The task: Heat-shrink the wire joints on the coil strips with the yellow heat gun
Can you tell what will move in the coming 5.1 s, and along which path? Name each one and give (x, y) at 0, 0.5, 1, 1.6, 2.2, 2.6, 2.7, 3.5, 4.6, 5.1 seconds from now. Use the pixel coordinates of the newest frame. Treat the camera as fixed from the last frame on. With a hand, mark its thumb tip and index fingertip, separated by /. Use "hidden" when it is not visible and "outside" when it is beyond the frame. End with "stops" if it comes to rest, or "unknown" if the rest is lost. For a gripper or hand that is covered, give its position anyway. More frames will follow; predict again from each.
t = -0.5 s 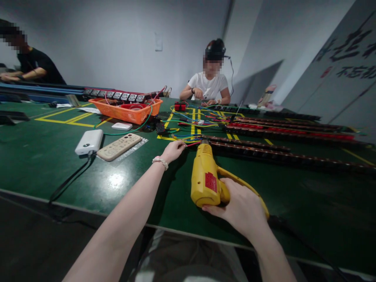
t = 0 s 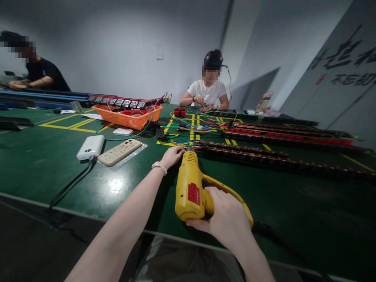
yellow heat gun: (191, 189) (194, 191) (198, 190) (197, 190) (196, 190) (196, 191) (196, 190) (194, 183) (205, 181) (218, 181)
right hand: (191, 221)/(204, 195) (194, 223)/(205, 195) (197, 219)/(209, 193) (198, 217)/(209, 195) (196, 218)/(209, 194) (196, 218)/(209, 192) (197, 216)/(208, 191) (197, 158)/(199, 165) (202, 155)/(199, 164) (214, 157)/(210, 167)

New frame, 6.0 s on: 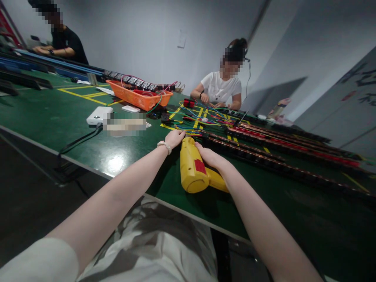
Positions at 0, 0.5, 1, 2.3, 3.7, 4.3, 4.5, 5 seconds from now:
yellow heat gun: (193, 166) (203, 166) (211, 167) (209, 167) (206, 166) (201, 167) (196, 169) (212, 169)
right hand: (194, 142)/(192, 153) (205, 144)/(200, 157) (214, 147)/(208, 153) (213, 147)/(210, 156) (208, 146)/(204, 155) (205, 146)/(201, 153) (199, 145)/(196, 154) (214, 148)/(212, 154)

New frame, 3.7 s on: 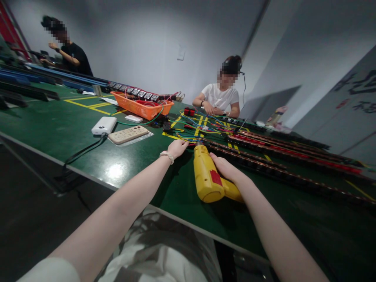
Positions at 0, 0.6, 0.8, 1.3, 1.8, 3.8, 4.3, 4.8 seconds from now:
yellow heat gun: (207, 175) (203, 175) (198, 177) (214, 177) (215, 179) (193, 173) stops
right hand: (210, 154)/(206, 163) (206, 154)/(203, 162) (200, 154)/(197, 163) (215, 156)/(213, 163) (217, 157)/(213, 165) (197, 149)/(194, 158) stops

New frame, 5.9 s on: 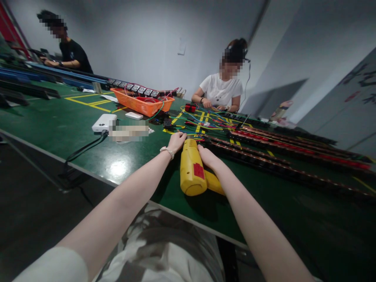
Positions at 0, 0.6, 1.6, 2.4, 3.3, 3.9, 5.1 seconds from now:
yellow heat gun: (193, 168) (199, 169) (191, 167) (203, 169) (194, 168) (203, 167) hidden
right hand: (198, 145)/(194, 151) (205, 145)/(201, 155) (195, 142)/(193, 152) (207, 145)/(203, 156) (198, 143)/(195, 152) (207, 144)/(203, 155) unknown

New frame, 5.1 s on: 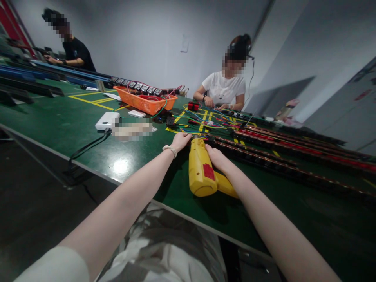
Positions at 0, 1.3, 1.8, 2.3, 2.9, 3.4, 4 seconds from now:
yellow heat gun: hidden (198, 169) (198, 169) (204, 170) (212, 170) (202, 169) (207, 168)

